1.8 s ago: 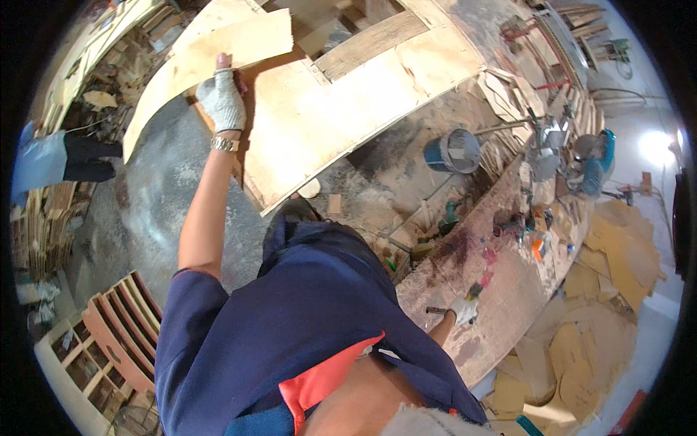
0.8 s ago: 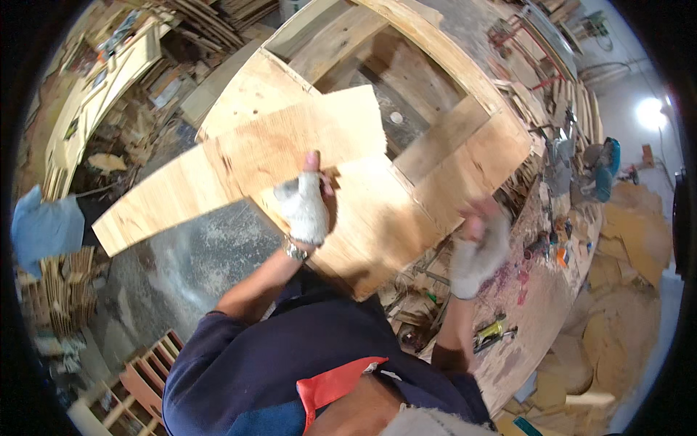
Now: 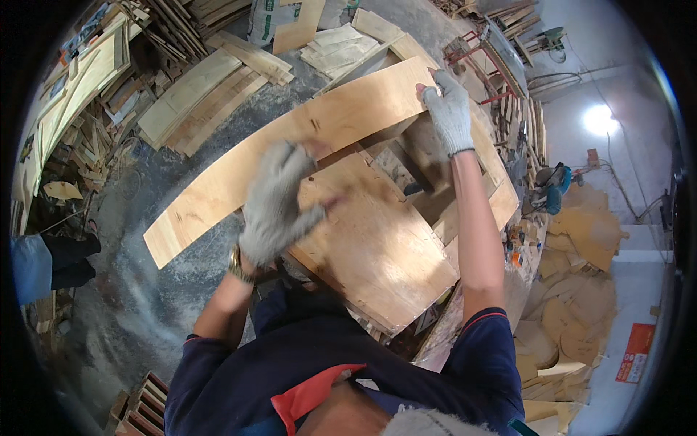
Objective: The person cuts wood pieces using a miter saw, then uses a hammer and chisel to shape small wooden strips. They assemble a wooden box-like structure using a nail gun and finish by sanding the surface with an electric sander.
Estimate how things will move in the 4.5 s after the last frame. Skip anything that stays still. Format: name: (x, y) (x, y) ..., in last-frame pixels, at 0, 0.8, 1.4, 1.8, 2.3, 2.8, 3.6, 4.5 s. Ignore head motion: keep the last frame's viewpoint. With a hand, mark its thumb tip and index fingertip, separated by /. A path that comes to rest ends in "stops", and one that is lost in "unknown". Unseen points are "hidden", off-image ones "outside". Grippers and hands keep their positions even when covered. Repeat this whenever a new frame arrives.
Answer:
long curved plywood strip: (289, 136) (297, 141) (294, 153) (305, 135) (296, 145) (293, 150) (292, 128) (290, 153)
left hand: (339, 206)/(322, 164) (328, 164)/(311, 126) (333, 164)/(316, 131) (333, 161)/(316, 128) (332, 160)/(316, 128) (344, 153)/(328, 116) (375, 118)/(365, 75) (389, 108)/(374, 73)
right hand: (419, 86)/(429, 73) (416, 61)/(425, 55) (413, 57)/(428, 57) (411, 59)/(427, 56) (407, 57)/(427, 55) (408, 57)/(428, 56) (405, 56)/(425, 54) (411, 57)/(430, 56)

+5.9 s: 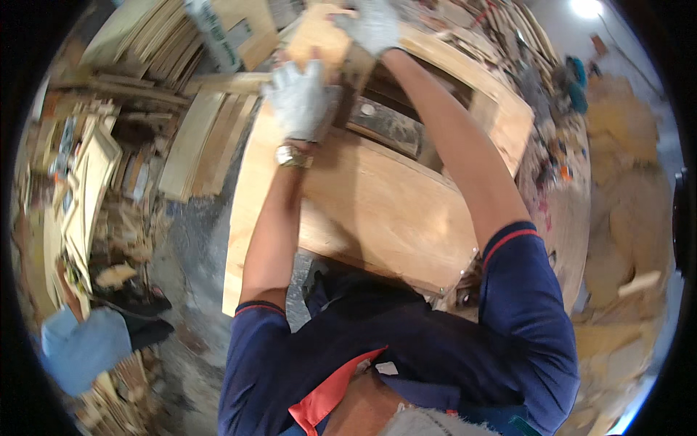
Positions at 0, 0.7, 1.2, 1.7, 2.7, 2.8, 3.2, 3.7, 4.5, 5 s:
long curved plywood strip: (267, 131) (231, 124) (257, 138) (255, 146) (284, 156) (284, 156) (285, 154) (283, 155) (281, 175) (276, 178)
yellow and grey nail gun: hidden (548, 268) (525, 259) (592, 185) outside outside outside (352, 20) (324, 70) (313, 109)
left hand: (332, 73)/(311, 50) (266, 66)/(251, 44) (281, 81)/(266, 57) (324, 77)/(304, 51) (348, 73)/(324, 48) (348, 75)/(324, 48) (347, 75)/(323, 48) (346, 75)/(323, 49) (300, 106)/(276, 105) (300, 104)/(280, 118)
right hand: (330, 18)/(344, 10) (547, 199)/(550, 199) (524, 256)/(533, 246) (590, 195)/(595, 181) outside outside (402, 12)/outside (401, 33)/(405, 17) (383, 75)/(384, 54) (374, 120)/(372, 96)

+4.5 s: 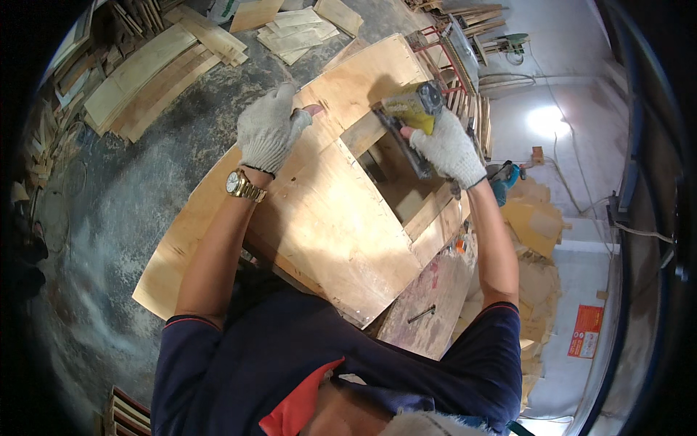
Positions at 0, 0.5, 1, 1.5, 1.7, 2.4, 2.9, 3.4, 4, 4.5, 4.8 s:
long curved plywood strip: (256, 163) (252, 163) (250, 167) (256, 169) (254, 172) (251, 178) (250, 180) (248, 182) stops
yellow and grey nail gun: (409, 114) (380, 137) (371, 138) (406, 47) (401, 47) (379, 53) (360, 59) (341, 74) (346, 68) (362, 77) (343, 75)
left hand: (319, 108)/(291, 91) (321, 107)/(288, 106) (322, 106)/(289, 105) (324, 110)/(291, 108) (323, 110)/(291, 109) (323, 106)/(292, 107) (325, 111)/(294, 105) (326, 109)/(293, 105) (306, 113)/(291, 103) stops
right hand: (406, 130)/(412, 112) (383, 162)/(386, 139) (380, 164)/(385, 142) (412, 66)/(415, 66) (408, 71)/(420, 68) (393, 81)/(401, 71) (380, 88)/(391, 71) (364, 102)/(374, 86) (371, 95)/(378, 82) (386, 104)/(396, 90) (369, 100)/(380, 84)

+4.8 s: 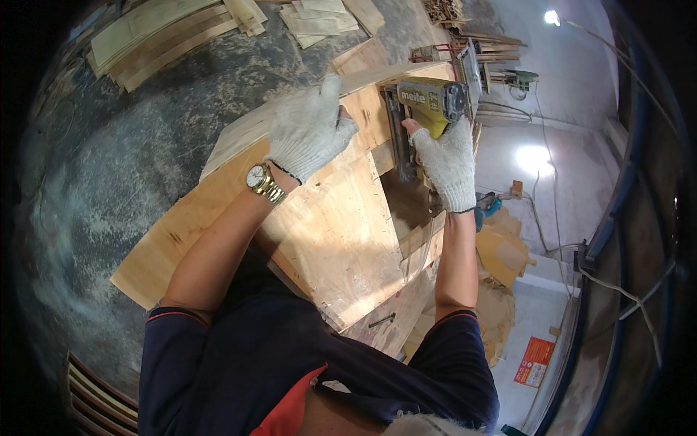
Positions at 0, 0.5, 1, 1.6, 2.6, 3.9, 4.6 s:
long curved plywood strip: (248, 167) (249, 169) (243, 170) (241, 168) (243, 164) (242, 108) (184, 78)
yellow and grey nail gun: (423, 109) (416, 109) (406, 111) (399, 116) (406, 150) (386, 248) (374, 251)
left hand: (336, 113)/(327, 98) (336, 112)/(328, 96) (332, 114)/(328, 93) (332, 112)/(326, 92) (336, 107)/(327, 86) (185, 224)/(171, 224) (316, 100)/(275, 56)
right hand: (409, 123)/(421, 109) (401, 124)/(414, 107) (395, 131)/(407, 112) (386, 137)/(397, 128) (402, 174)/(408, 154) (386, 249)/(384, 240) (373, 256)/(371, 244)

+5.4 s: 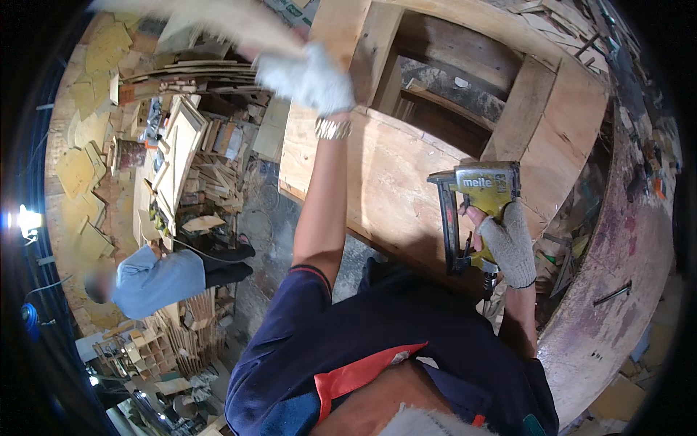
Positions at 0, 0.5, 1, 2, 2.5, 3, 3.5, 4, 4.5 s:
long curved plywood strip: (223, 20) (281, 17) (328, 21) (337, 16) (331, 10) (312, 16) (302, 18) (297, 26) (298, 26)
yellow and grey nail gun: (477, 198) (491, 196) (480, 95) (392, 22) outside outside outside outside (322, 6)
left hand: (306, 26)/(275, 19) outside (329, 37)/(298, 34) (333, 30)/(300, 26) (326, 27)/(288, 28) (309, 30)/(258, 44) (299, 25)/(252, 50) (290, 29)/(241, 59) (288, 26)/(239, 55)
right hand: (471, 206)/(471, 200) (477, 208)/(478, 195) (457, 110)/(471, 78) (389, 32)/(389, 5) outside outside outside (340, 19)/outside (326, 12)/outside

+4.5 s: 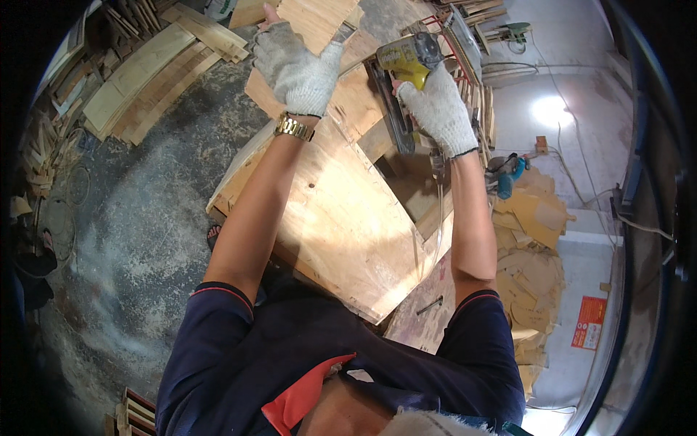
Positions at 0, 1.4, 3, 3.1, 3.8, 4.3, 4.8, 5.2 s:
long curved plywood strip: (308, 24) outside (327, 283) (326, 283) (332, 289) hidden hidden hidden
yellow and grey nail gun: (404, 70) (470, 267) (396, 341) (396, 341) (396, 341) (396, 341) hidden hidden
left hand: (339, 33)/(263, 3) (353, 26)/outside (347, 221)/(345, 187) (349, 225)/(346, 190) (358, 235)/(339, 191) (349, 229)/(347, 196) (366, 228)/(361, 196) (307, 287)/(291, 255)
right hand: (402, 79)/(410, 62) (463, 269)/(470, 263) (319, 289)/(315, 290) (318, 288)/(314, 289) (330, 285)/(326, 291) (398, 221)/(395, 215) (448, 110)/(458, 110) (418, 176)/(439, 176)

